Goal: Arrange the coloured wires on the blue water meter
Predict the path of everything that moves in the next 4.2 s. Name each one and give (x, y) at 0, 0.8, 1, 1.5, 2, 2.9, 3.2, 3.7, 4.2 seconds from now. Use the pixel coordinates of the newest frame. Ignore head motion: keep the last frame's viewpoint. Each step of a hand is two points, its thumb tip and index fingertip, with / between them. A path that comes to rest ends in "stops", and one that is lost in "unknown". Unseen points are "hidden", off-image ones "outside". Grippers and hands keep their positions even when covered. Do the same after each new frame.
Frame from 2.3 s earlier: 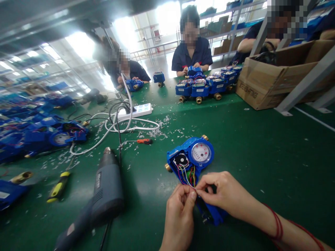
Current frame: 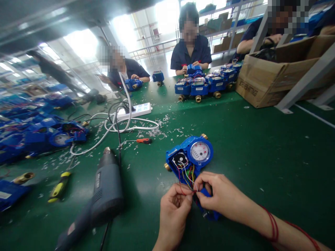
left hand: (191, 195)/(190, 196) (189, 197)/(193, 193) (190, 196)/(193, 194) (188, 194)/(191, 193) (188, 195)/(192, 195) (188, 196)/(192, 197) (188, 194)/(192, 195) (185, 190)/(186, 194) (187, 188)/(188, 193)
right hand: (203, 195)/(197, 192) (198, 192)/(196, 194) (198, 192)/(196, 195) (198, 195)/(196, 197) (197, 194)/(196, 197) (197, 195)/(196, 196) (197, 195)/(196, 195) (197, 194)/(197, 193) (194, 194)/(195, 195)

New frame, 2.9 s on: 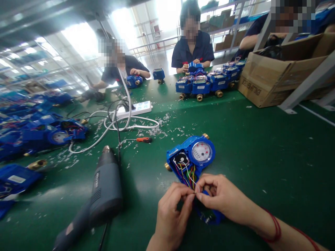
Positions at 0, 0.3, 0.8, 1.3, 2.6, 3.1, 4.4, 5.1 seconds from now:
bunch of coloured wires: (189, 179) (189, 179) (189, 180) (189, 179) (188, 175) (188, 171) (189, 173) (190, 179)
left hand: (189, 197)/(194, 198) (189, 195)/(193, 196) (186, 191)/(187, 195) (188, 189)/(189, 194) (191, 193)/(197, 190) (187, 184)/(191, 178) (190, 194)/(195, 180) (177, 180)/(177, 172)
right hand: (198, 197)/(197, 198) (199, 196)/(197, 197) (198, 195)/(198, 195) (196, 195)/(197, 196) (199, 189)/(195, 185) (197, 185)/(196, 188) (198, 185)/(199, 189) (198, 177)/(199, 182)

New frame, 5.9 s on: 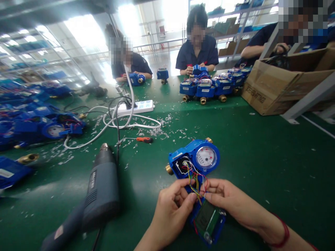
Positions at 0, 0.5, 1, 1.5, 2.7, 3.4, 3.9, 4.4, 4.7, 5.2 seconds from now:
blue meter cover with LCD display: (208, 220) (212, 218) (212, 218) (212, 218) (212, 218) (212, 218) (212, 218) (212, 218) (212, 218) (221, 206)
left hand: (192, 194)/(192, 187) (195, 192)/(189, 198) (186, 184)/(187, 188) (190, 189)/(187, 194) (197, 187)/(197, 190) (192, 190)/(189, 189) (191, 185)/(194, 192) (193, 191)/(193, 190) (193, 191)/(195, 191) (182, 193)/(176, 188)
right hand: (203, 196)/(202, 195) (203, 198)/(201, 196) (199, 196)/(200, 198) (199, 196)/(201, 199) (202, 199)/(201, 201) (203, 193)/(204, 196) (203, 191)/(202, 193) (204, 195)/(202, 195) (202, 194)/(201, 195) (210, 181)/(209, 180)

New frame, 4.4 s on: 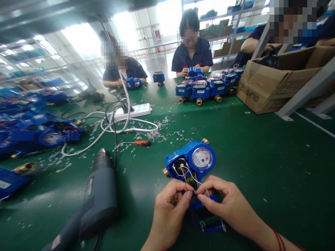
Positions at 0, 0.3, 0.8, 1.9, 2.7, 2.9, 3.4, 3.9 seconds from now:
blue meter cover with LCD display: (208, 217) (208, 217) (215, 207) (215, 209) (208, 212) (192, 206) (185, 211) (211, 219)
left hand: (189, 193)/(190, 192) (189, 193)/(191, 193) (178, 196)/(172, 191) (176, 185)/(181, 183) (203, 217)/(200, 202) (193, 208)/(194, 199) (184, 215)/(184, 206) (178, 216)/(180, 208)
right hand: (200, 196)/(199, 197) (199, 195)/(197, 197) (206, 182)/(205, 181) (206, 178)/(204, 183) (207, 184)/(201, 183) (208, 211)/(199, 176) (203, 219)/(195, 195) (217, 228)/(202, 190)

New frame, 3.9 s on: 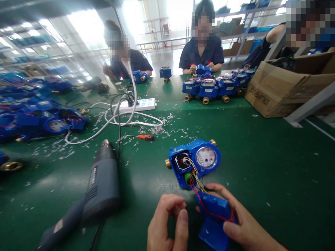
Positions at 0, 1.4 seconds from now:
bunch of coloured wires: (196, 181) (209, 179)
blue meter cover with LCD display: (215, 218) (216, 207)
left hand: (183, 212)/(186, 204) (205, 172)/(205, 171)

